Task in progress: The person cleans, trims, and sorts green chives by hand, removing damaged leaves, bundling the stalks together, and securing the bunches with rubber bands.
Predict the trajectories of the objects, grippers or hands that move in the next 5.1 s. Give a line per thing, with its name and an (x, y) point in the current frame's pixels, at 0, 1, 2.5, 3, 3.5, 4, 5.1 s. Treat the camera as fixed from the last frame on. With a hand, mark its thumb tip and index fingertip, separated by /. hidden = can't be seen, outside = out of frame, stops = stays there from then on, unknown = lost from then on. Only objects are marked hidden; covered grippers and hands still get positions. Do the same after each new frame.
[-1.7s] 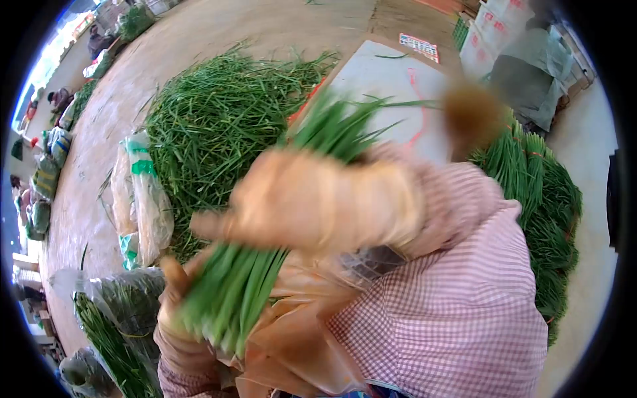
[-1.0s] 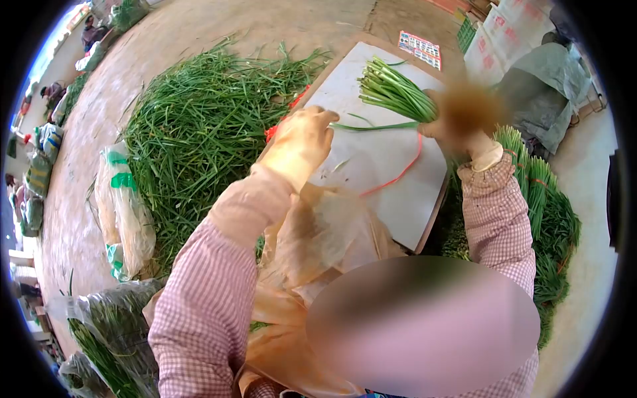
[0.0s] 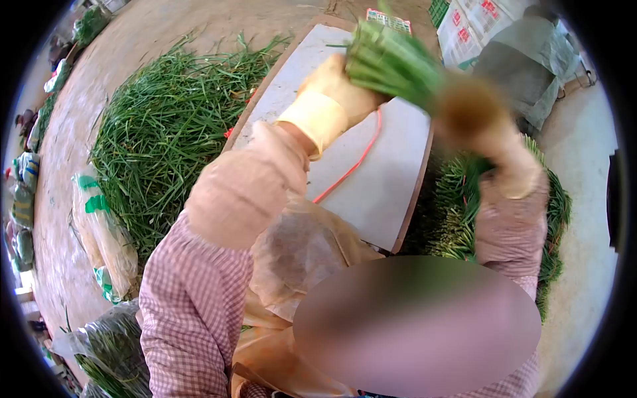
trimmed bunch of green chives: (413, 75) (390, 146) hidden hidden hidden hidden hidden
large clear plastic bag of chives: (110, 358) hidden outside (133, 393) (144, 378) outside outside
left hand: (379, 88)/(369, 82) (189, 248)/(187, 233) outside outside (107, 381)/(100, 384) (108, 378)/(101, 384) (132, 379)/(130, 373)
right hand: (431, 115)/(428, 78) (334, 168)/(358, 124) outside (74, 360)/(70, 357) (81, 318)/(85, 313) outside outside

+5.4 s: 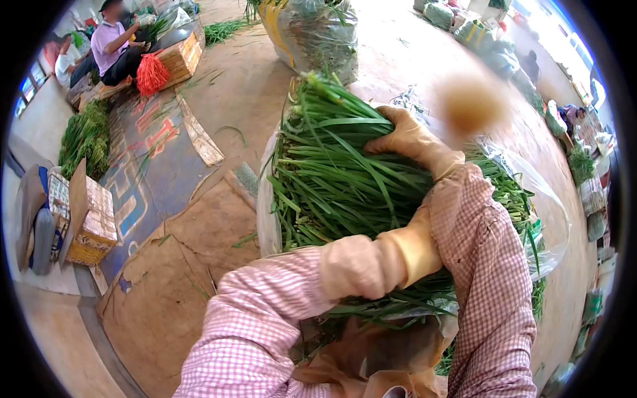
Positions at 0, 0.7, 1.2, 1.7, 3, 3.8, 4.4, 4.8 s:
untrimmed bunch of leafy chives: (353, 124) (355, 119) (365, 108) (406, 99) (415, 118) (475, 147) (531, 327) (483, 383)
left hand: (446, 237)/(446, 219) (285, 136)/(289, 107) (308, 98)/(309, 65) (362, 149)/(339, 112) (392, 99)/(418, 83) (407, 153)/(398, 126) (391, 143)/(379, 137) (563, 330)/(580, 295)
right hand: (369, 151)/(367, 123) (368, 139)/(379, 114) (381, 140)/(383, 114) (411, 131)/(408, 117) (385, 153)/(434, 40) (529, 134)/(525, 122) unknown

